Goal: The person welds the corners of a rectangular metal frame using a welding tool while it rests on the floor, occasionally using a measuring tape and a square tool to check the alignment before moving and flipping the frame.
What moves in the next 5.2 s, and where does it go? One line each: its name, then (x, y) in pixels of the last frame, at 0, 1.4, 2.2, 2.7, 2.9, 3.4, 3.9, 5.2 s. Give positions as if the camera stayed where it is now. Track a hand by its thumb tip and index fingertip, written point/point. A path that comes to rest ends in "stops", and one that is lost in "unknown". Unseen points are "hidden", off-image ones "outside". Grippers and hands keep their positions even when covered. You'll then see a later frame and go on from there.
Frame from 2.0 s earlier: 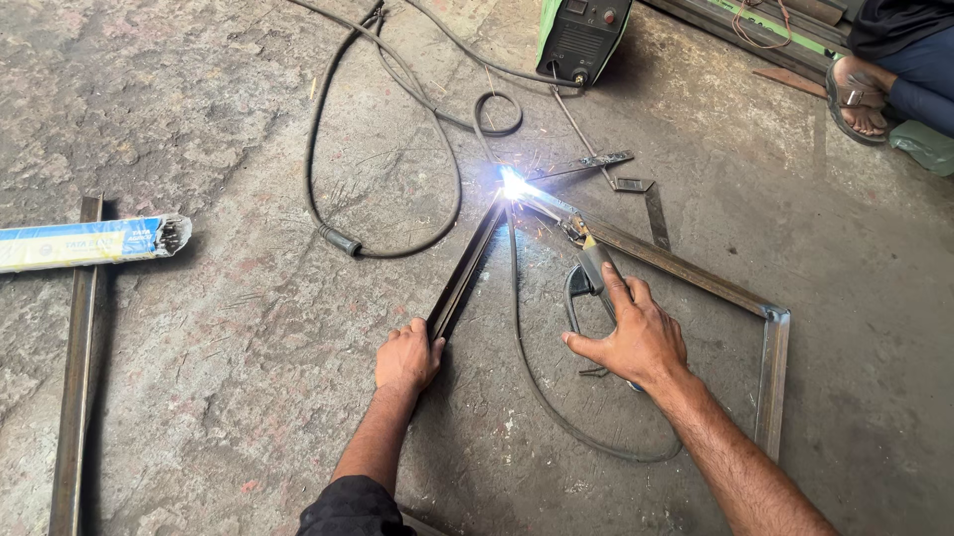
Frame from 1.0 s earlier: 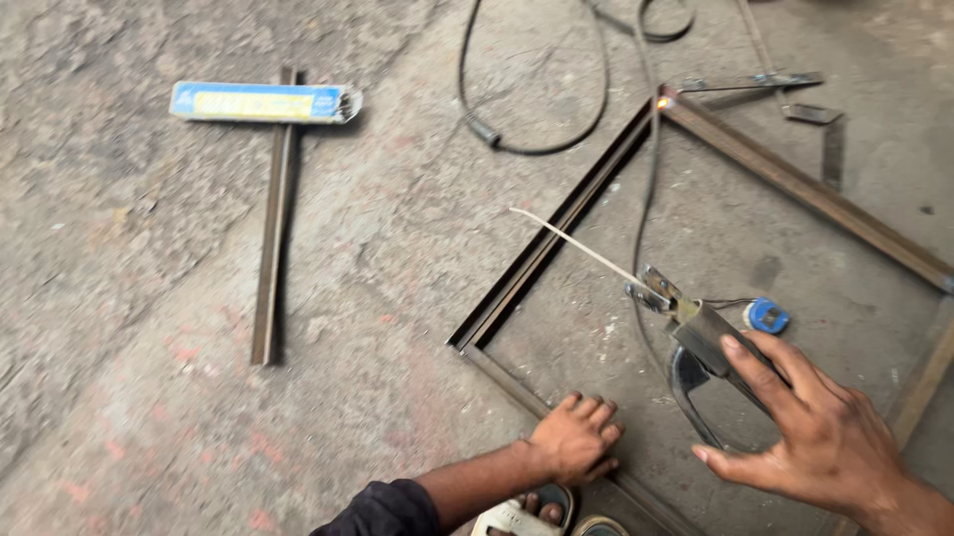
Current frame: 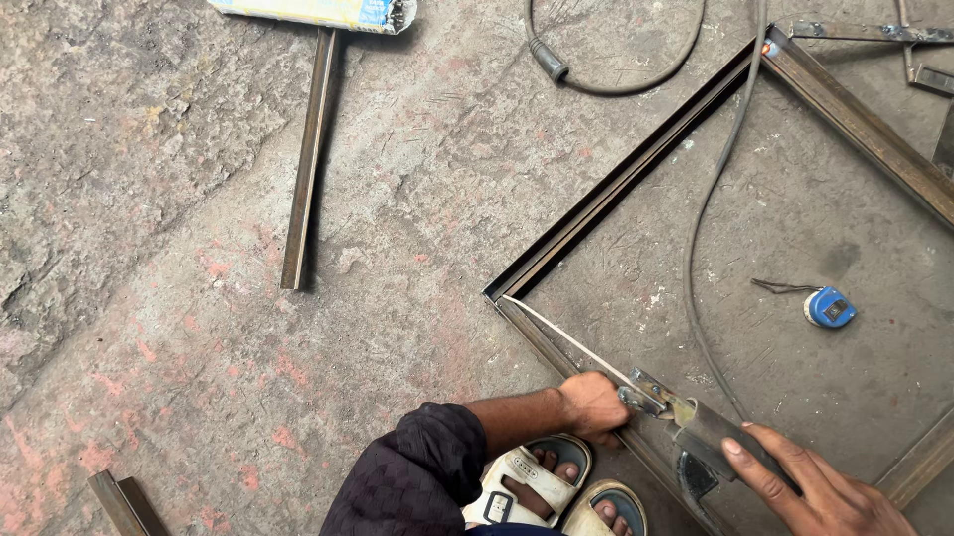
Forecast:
welding electrode holder with rod: (710, 436) (714, 427) (688, 434) (688, 436) (686, 435) (685, 435) (682, 434) (681, 428)
right hand: (762, 495)/(725, 432) (753, 509)/(745, 426) (740, 508)/(712, 432) (738, 504)/(704, 427) (734, 502)/(706, 427) (737, 500)/(706, 429) (737, 506)/(707, 431) (728, 496)/(699, 422)

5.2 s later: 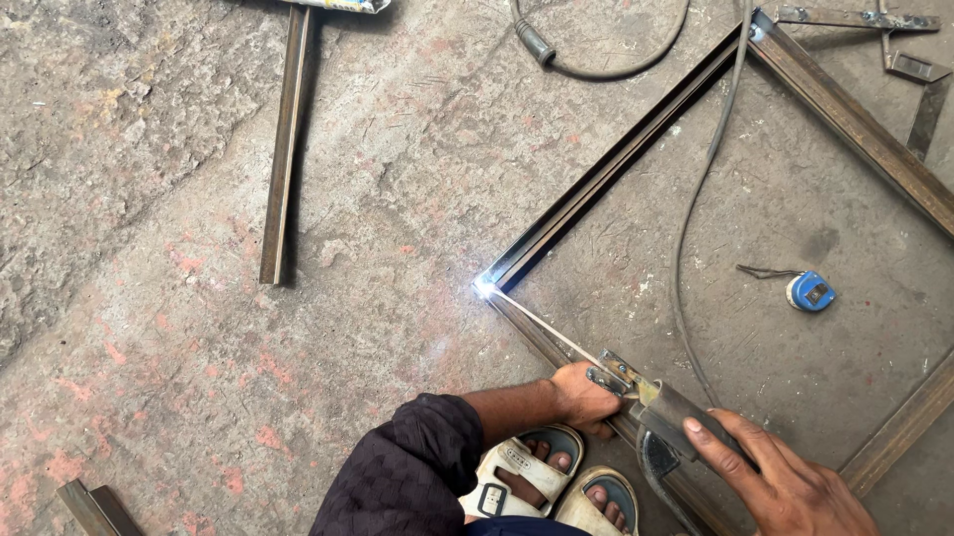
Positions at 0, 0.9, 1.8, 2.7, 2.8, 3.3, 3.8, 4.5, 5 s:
welding electrode holder with rod: (672, 415) (949, 504) outside outside (951, 513) outside outside outside outside
left hand: (603, 436)/(603, 405) (589, 415)/(595, 379) unknown
right hand: (720, 481)/(690, 409) outside outside (943, 529)/outside (923, 514)/outside outside outside outside outside

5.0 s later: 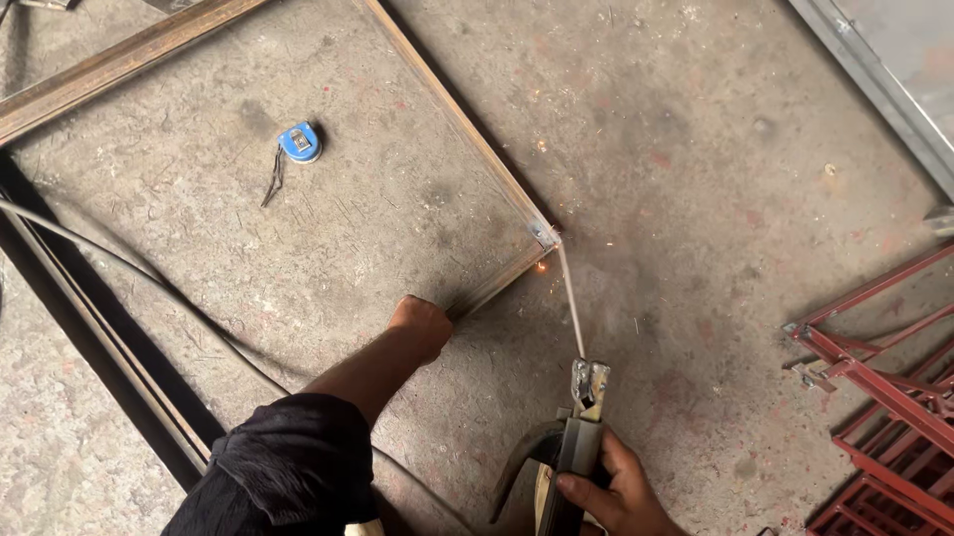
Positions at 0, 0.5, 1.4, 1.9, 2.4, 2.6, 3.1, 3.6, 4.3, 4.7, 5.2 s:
welding electrode holder with rod: (577, 448) (572, 429) (569, 422) (569, 416) (568, 415) (568, 414) (567, 414) (571, 415) (566, 406) (565, 408) (565, 417)
right hand: (566, 471)/(563, 424) (562, 456)/(559, 406) (558, 444)/(554, 413) (559, 436)/(554, 414) (559, 436)/(554, 413) (558, 438)/(553, 415) (557, 435)/(551, 413) (559, 437)/(555, 402) (555, 428)/(552, 405) (554, 428)/(550, 409) (558, 441)/(550, 410)

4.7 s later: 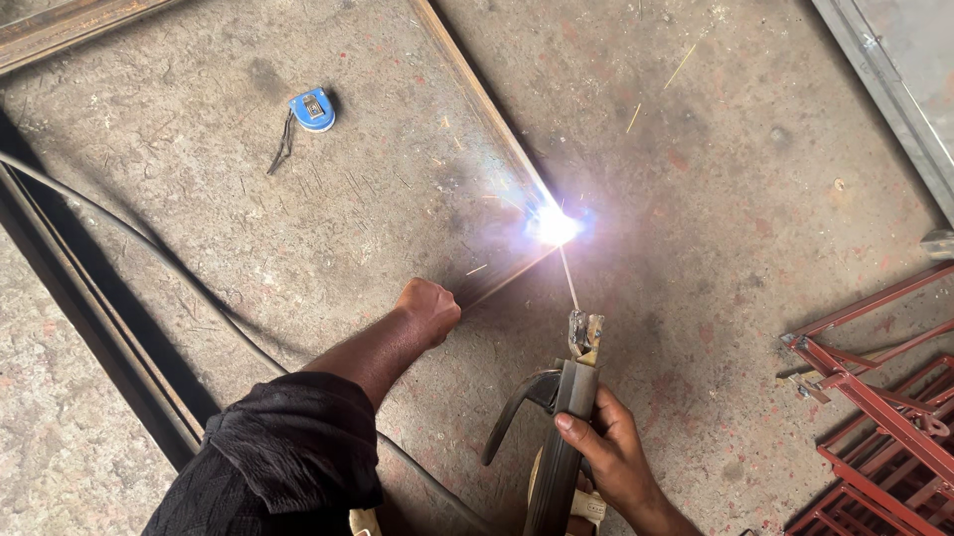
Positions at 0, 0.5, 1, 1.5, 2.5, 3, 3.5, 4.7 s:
welding electrode holder with rod: (574, 396) (573, 405) (575, 428) (577, 420) stops
left hand: (432, 325)/(426, 323) (430, 331)/(427, 331) (428, 332)/(409, 319) (429, 332)/(406, 310) (424, 328)/(408, 312) (426, 332)/(401, 313) stops
right hand: (562, 416)/(557, 396) (566, 428)/(558, 397) (579, 438)/(561, 415) (584, 432)/(559, 406) (591, 424)/(566, 405) stops

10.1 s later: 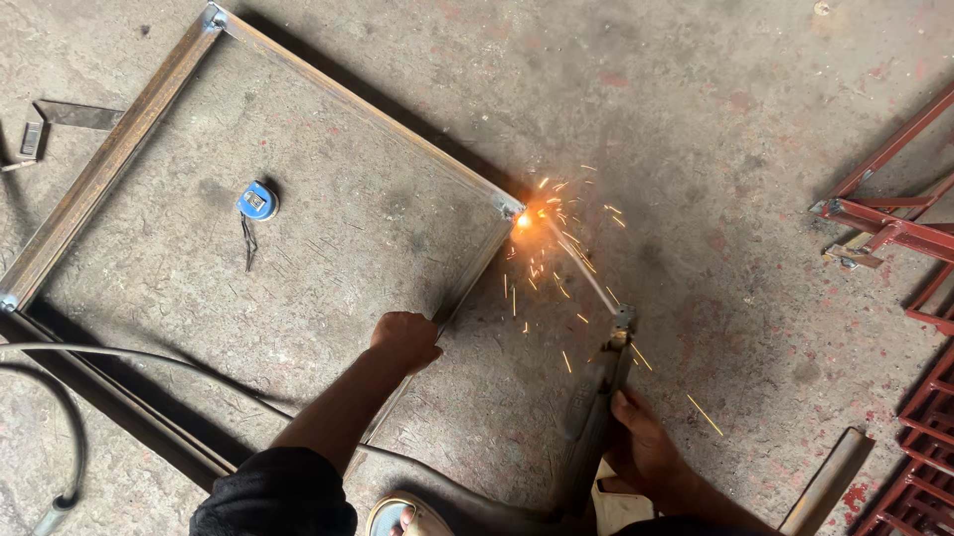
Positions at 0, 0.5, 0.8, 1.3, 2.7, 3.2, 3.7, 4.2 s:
welding electrode holder with rod: (604, 386) (596, 391) (594, 388) (603, 385) (602, 383) (618, 365) (632, 238) hidden
left hand: (439, 357)/(415, 349) (438, 355)/(419, 350) (440, 357)/(416, 345) (439, 357)/(415, 350) (439, 354)/(419, 346) (451, 354)/(430, 334) (446, 327)/(439, 306) (404, 235)/(394, 216)
right hand: (614, 395)/(589, 389) (612, 399)/(585, 393) (611, 398)/(587, 391) (617, 394)/(591, 383) (617, 393)/(591, 382) (638, 371)/(601, 359) (643, 207)/(595, 201) unknown

